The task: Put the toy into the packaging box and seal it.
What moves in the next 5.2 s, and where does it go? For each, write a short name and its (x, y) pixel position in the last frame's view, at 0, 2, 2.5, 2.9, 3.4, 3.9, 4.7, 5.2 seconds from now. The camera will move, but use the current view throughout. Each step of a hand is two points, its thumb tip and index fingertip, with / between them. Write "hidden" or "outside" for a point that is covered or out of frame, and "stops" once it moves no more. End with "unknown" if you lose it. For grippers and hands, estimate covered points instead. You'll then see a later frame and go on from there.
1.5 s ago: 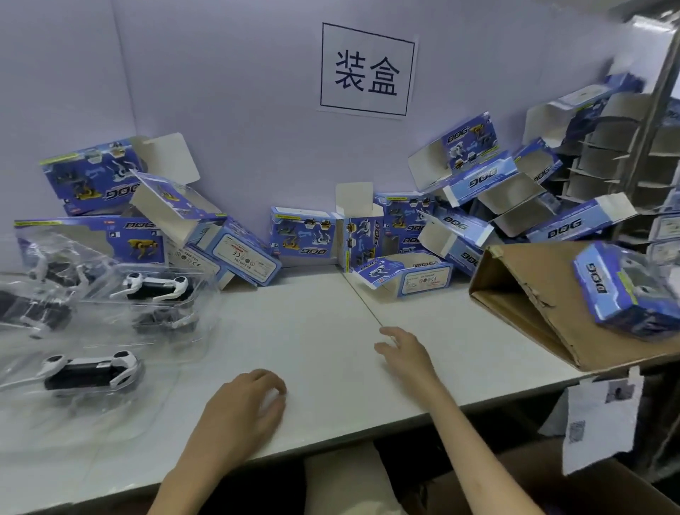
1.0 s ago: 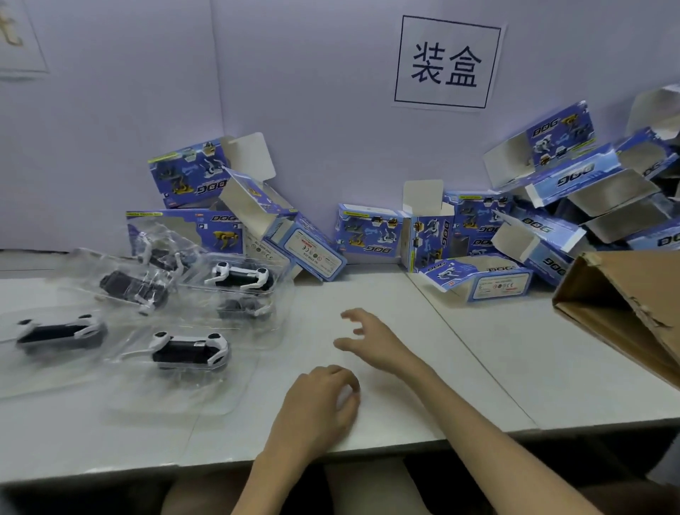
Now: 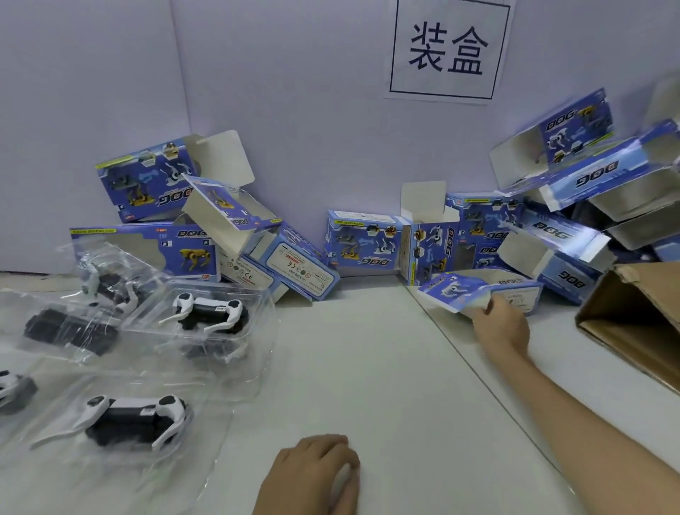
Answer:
blue DOG toy box: (483, 292) hidden hidden hidden (256, 398) (292, 423) (366, 438) (379, 442)
robot dog toy in clear tray: (133, 424) (124, 449) (96, 484) (219, 452) (478, 384) (444, 394) (456, 427) (414, 395)
right hand: (480, 309)/(485, 312) outside/(125, 467) outside/(122, 471) unknown

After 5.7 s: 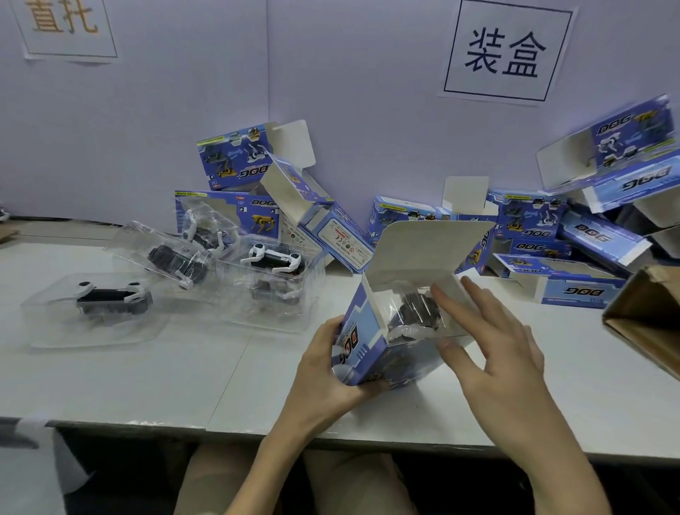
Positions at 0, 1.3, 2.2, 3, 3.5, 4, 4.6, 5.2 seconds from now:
blue DOG toy box: (393, 334) (385, 342) (390, 336) (387, 338) (388, 337) (390, 341) (385, 343) (384, 349)
left hand: (389, 378)/(357, 318) (370, 316)/(323, 274) (420, 268)/(397, 270) (445, 293)/(424, 275) (444, 299)/(424, 262) (436, 308)/(421, 280) (421, 304)/(425, 273) (416, 311)/(418, 277)
right hand: (431, 335)/(423, 282) (392, 300)/(353, 267) (424, 280)/(389, 267) (423, 261)/(418, 246) (431, 237)/(409, 239) (381, 154)/(363, 161) (375, 252)/(356, 255) (378, 268)/(360, 254)

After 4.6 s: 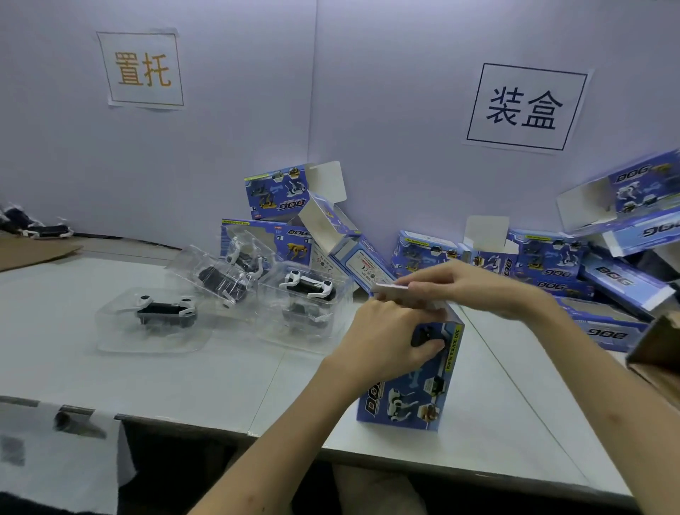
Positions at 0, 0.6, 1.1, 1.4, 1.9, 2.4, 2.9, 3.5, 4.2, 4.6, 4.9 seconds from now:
blue DOG toy box: (411, 366) (409, 371) (419, 361) (416, 359) (418, 365) (412, 373) (404, 379) (406, 369) stops
left hand: (444, 333)/(447, 306) (439, 339)/(441, 309) (433, 351)/(442, 332) (433, 370)/(438, 354) (413, 354)/(420, 351) (391, 349)/(401, 325) (418, 350)/(363, 276) (453, 366)/(385, 303) (456, 360)/(409, 319) (458, 364)/(425, 324) (397, 335)/(400, 313)
right hand: (405, 285)/(387, 287) (406, 299)/(391, 286) (410, 305)/(391, 290) (405, 311)/(387, 295) (410, 314)/(389, 304) (412, 319)/(385, 301) (394, 325)/(375, 289) (415, 314)/(395, 299) (435, 323)/(421, 309) (434, 329)/(432, 323) (434, 339)/(432, 320)

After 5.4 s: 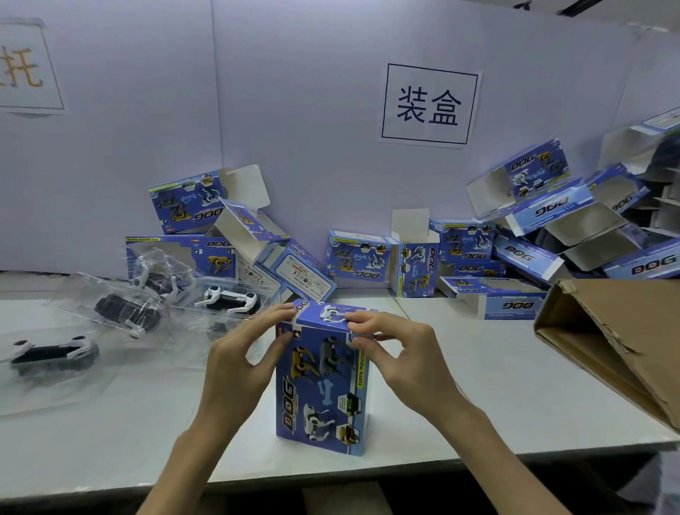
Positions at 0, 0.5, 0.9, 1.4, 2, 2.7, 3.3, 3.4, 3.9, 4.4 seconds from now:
blue DOG toy box: (323, 380) (332, 374) (340, 368) (340, 371) (337, 373) (349, 372) (578, 253) (651, 244) hidden hidden
left hand: (289, 338)/(290, 307) (298, 336)/(302, 308) (313, 341)/(316, 312) (314, 339)/(312, 311) (313, 339)/(310, 314) (304, 325)/(315, 318) (293, 411)/(301, 410) (293, 414)/(301, 416) (296, 408)/(303, 406) (298, 409)/(307, 402)
right hand: (355, 338)/(349, 326) (365, 326)/(360, 323) (364, 324)/(355, 309) (355, 323)/(346, 305) (326, 329)/(319, 322) (342, 340)/(349, 316) (598, 279)/(575, 288) (576, 282)/(570, 282) (369, 325)/(374, 308) (301, 299)/(324, 262)

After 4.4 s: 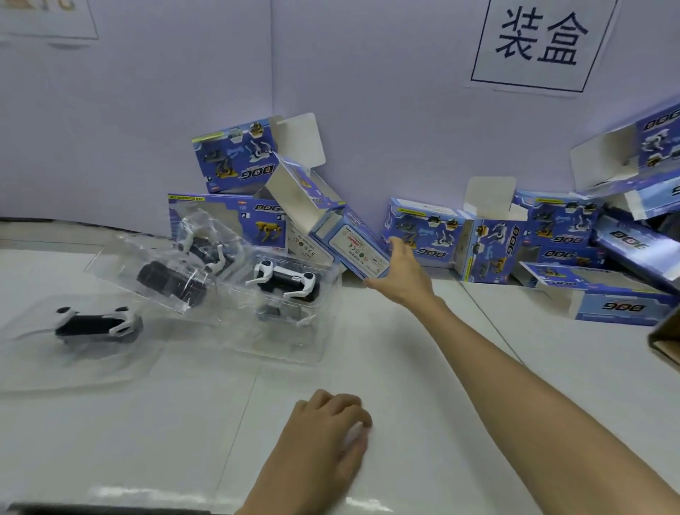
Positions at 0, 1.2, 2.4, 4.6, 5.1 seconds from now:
blue DOG toy box: (356, 246) hidden (510, 451) hidden hidden

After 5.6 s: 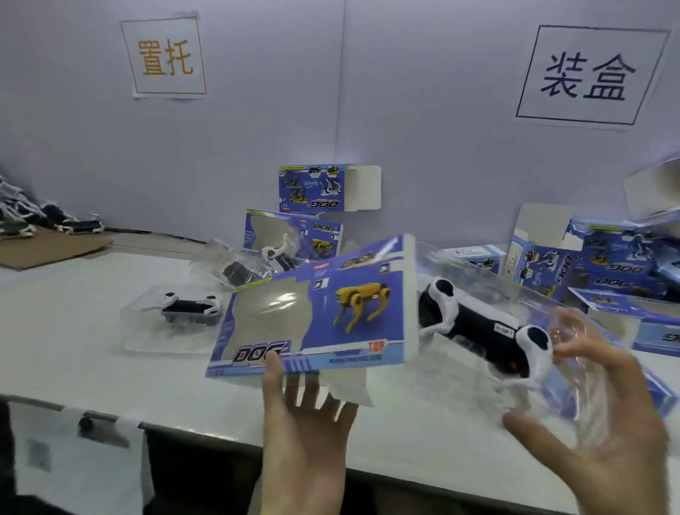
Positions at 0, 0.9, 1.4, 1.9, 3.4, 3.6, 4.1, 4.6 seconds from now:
blue DOG toy box: (319, 313) (382, 347) (434, 344) (497, 341) (468, 412) (468, 418) (474, 420) (484, 422)
robot dog toy in clear tray: (483, 331) (427, 339) (488, 342) (562, 346) hidden hidden hidden hidden
left hand: (276, 351)/(312, 340) (341, 360)/(359, 356) unknown
right hand: (497, 431)/(543, 358) (482, 403)/(518, 322) unknown

